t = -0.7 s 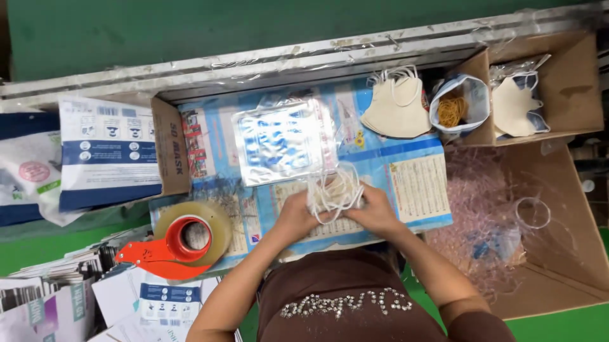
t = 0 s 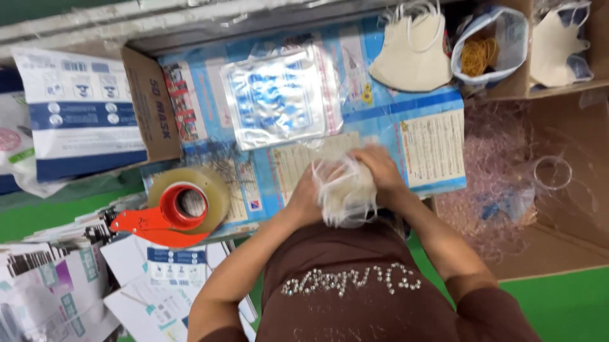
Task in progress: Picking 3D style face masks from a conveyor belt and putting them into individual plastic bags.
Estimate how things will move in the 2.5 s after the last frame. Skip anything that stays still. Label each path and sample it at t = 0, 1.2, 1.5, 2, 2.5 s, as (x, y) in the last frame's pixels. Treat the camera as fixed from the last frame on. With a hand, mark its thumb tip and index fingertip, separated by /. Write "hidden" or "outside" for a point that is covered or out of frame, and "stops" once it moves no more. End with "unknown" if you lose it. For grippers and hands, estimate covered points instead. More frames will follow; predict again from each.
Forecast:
stack of cream face masks: (346, 192) (362, 88) (357, 93) (370, 134) (370, 193)
clear plastic bag: (281, 97) (278, 98) (278, 98) (318, 161) (338, 189)
left hand: (349, 202)/(351, 174) (310, 96)/(299, 82) (298, 87)/(297, 86) (322, 161)/(321, 150) (362, 202)/(361, 184)
right hand: (346, 192)/(350, 156) (349, 108)/(351, 87) (346, 112)/(351, 92) (350, 150)/(354, 121) (345, 203)/(337, 182)

